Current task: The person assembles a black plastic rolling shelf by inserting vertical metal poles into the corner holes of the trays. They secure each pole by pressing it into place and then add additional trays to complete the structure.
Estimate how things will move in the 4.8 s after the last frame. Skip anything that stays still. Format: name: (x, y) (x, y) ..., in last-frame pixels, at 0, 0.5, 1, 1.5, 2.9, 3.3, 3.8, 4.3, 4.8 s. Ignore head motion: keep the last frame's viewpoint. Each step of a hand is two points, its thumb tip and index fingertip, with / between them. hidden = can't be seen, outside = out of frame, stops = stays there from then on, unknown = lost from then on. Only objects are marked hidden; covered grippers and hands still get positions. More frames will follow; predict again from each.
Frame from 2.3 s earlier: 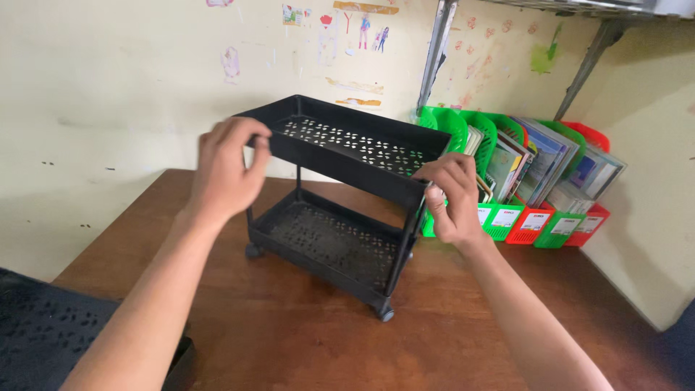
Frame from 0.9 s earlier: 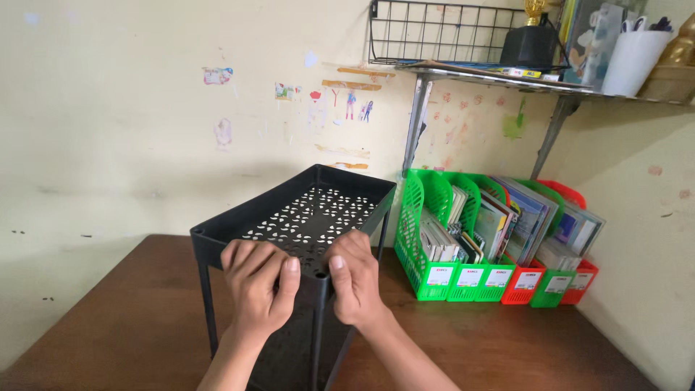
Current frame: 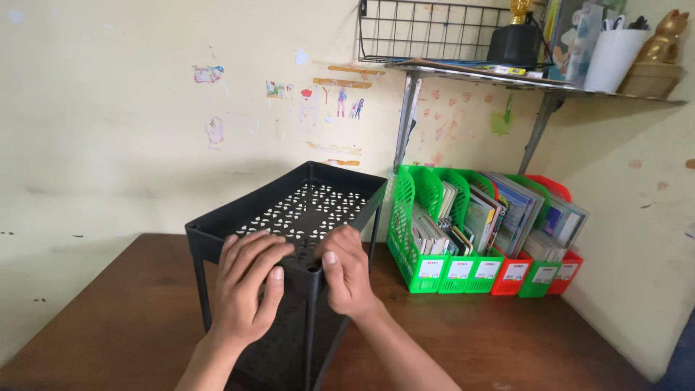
black metal pole: hidden hidden hidden outside (237, 360) (308, 290) (372, 193) (305, 178) (285, 181)
left hand: (280, 267)/(286, 247) (180, 365)/(185, 344) outside outside (165, 353)/(163, 341) (202, 290)/(200, 272) (286, 239)/(280, 227) (301, 223)/(295, 225) (271, 196)/(275, 196)
right hand: (326, 253)/(320, 261) (285, 330)/(275, 321) outside outside (313, 384)/(307, 348) (383, 310)/(385, 290) (385, 188)/(366, 181) (301, 194)/(291, 199) (284, 216)/(285, 210)

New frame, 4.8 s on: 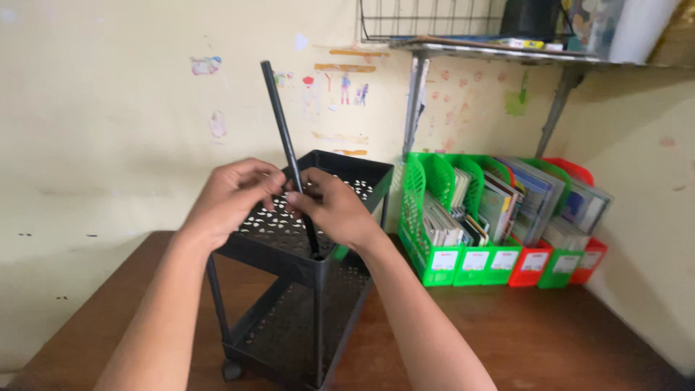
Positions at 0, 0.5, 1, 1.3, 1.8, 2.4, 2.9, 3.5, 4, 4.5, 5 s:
black metal pole: (291, 161) (277, 158) (255, 162) (255, 165) (307, 155) (337, 154) (305, 147) (280, 154) (253, 159) (280, 126) (313, 122)
left hand: (277, 176)/(281, 176) (276, 172)/(276, 167) (238, 149)/(181, 119) (229, 147)/(165, 134) (228, 150)/(232, 148) (257, 172)/(265, 163) (297, 211)/(292, 202) (285, 184)/(287, 186) (235, 160)/(201, 110) (271, 161)/(269, 164) (317, 218)/(318, 199)
right hand: (290, 196)/(292, 190) (286, 202)/(289, 184) (290, 193)/(290, 187) (305, 194)/(302, 173) (358, 152)/(352, 159) (340, 156)/(338, 147) (298, 168)/(297, 161) (291, 181)/(292, 173) (284, 186)/(291, 181) (290, 109)/(282, 93) (321, 67)/(299, 60)

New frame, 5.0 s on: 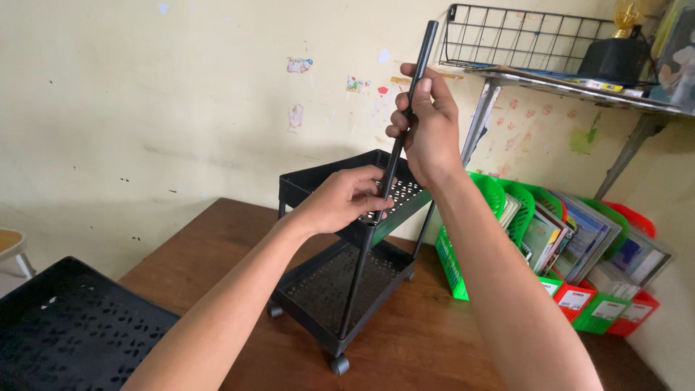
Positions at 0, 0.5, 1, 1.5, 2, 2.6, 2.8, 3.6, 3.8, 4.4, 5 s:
black metal pole: (404, 123) (398, 123) (403, 131) (407, 128) (403, 130) (399, 126) (404, 124) (395, 133) (396, 135) (397, 142) (389, 146)
left hand: (389, 204)/(391, 189) (383, 216)/(377, 210) (383, 217)/(379, 212) (382, 221)/(383, 215) (382, 228)/(381, 224) (379, 223)/(379, 221) (381, 224)/(380, 222) (375, 230)/(375, 226) (374, 231)/(367, 230) (375, 256)/(361, 224) (374, 251)/(358, 226)
right hand: (423, 79)/(404, 71) (419, 85)/(394, 92) (433, 74)/(407, 110) (438, 66)/(415, 118) (435, 72)/(416, 123) (431, 74)/(413, 122) (434, 76)/(415, 125) (425, 79)/(410, 129) (412, 89)/(403, 135) (370, 149)/(394, 174) (368, 149)/(385, 177)

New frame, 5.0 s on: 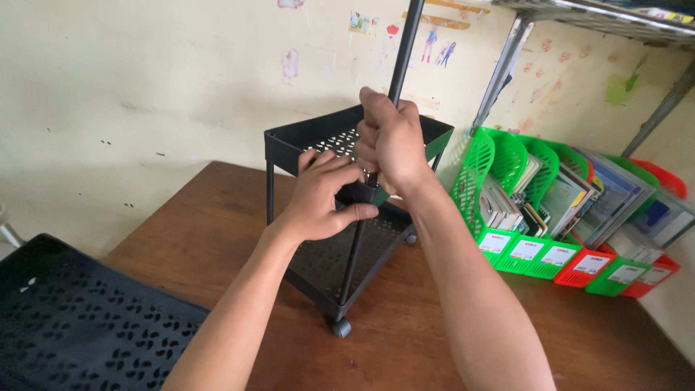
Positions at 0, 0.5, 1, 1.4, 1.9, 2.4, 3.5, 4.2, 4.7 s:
black metal pole: (395, 87) (401, 69) (406, 80) (395, 70) (397, 69) (396, 61) (395, 69) (393, 73) (392, 76)
left hand: (378, 216)/(359, 188) (381, 212)/(364, 179) (380, 210)/(357, 190) (361, 145)/(341, 168) (355, 149)/(341, 168) (351, 150)/(337, 171) stops
right hand: (369, 92)/(390, 127) (390, 42)/(388, 78) (383, 57)/(412, 79) (373, 28)/(376, 81) (377, 43)/(399, 78) outside outside outside outside/(399, 20)

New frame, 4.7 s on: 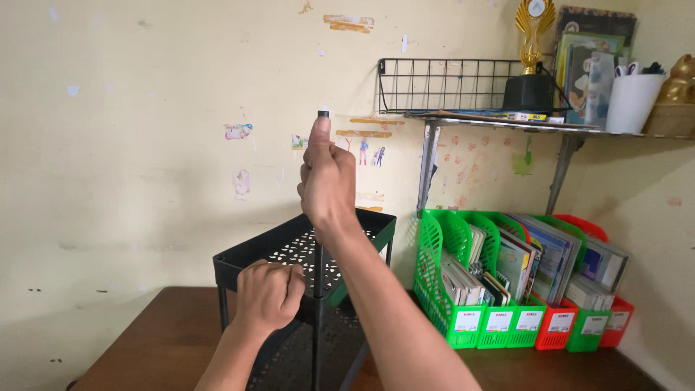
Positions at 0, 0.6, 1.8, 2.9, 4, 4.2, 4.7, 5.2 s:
black metal pole: (321, 206) (318, 203) (312, 202) (308, 207) (315, 241) stops
left hand: (297, 267)/(290, 287) (293, 263)/(286, 282) (296, 270)/(289, 287) (294, 273)/(294, 281) outside/(169, 367) outside outside outside
right hand: (325, 118)/(320, 167) (308, 124)/(299, 164) (294, 220)/(312, 249) (288, 228)/(319, 245) (231, 373)/(228, 326) outside outside outside

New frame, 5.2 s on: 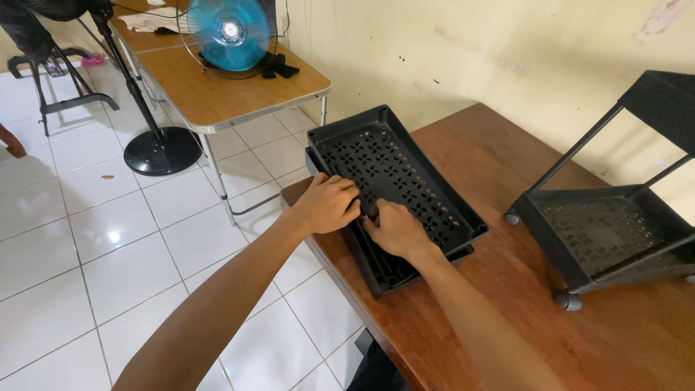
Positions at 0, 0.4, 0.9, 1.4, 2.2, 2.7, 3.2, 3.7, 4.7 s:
black two-tier rolling shelf: (635, 190) (635, 190) (635, 190) (635, 190) (635, 190) (635, 190) (635, 190) (635, 190) (673, 186)
black metal pole: (371, 226) (390, 224) (524, 223) outside outside outside outside outside outside
left hand: (355, 205)/(351, 199) (359, 195)/(370, 172) (471, 190)/(479, 176) (612, 193)/(624, 177) (665, 241)/(670, 219) outside (694, 167)/(688, 162) (642, 187)/(643, 179) outside
right hand: (367, 223)/(377, 220) (377, 209)/(388, 200) (535, 213)/(514, 213) outside outside outside outside outside outside

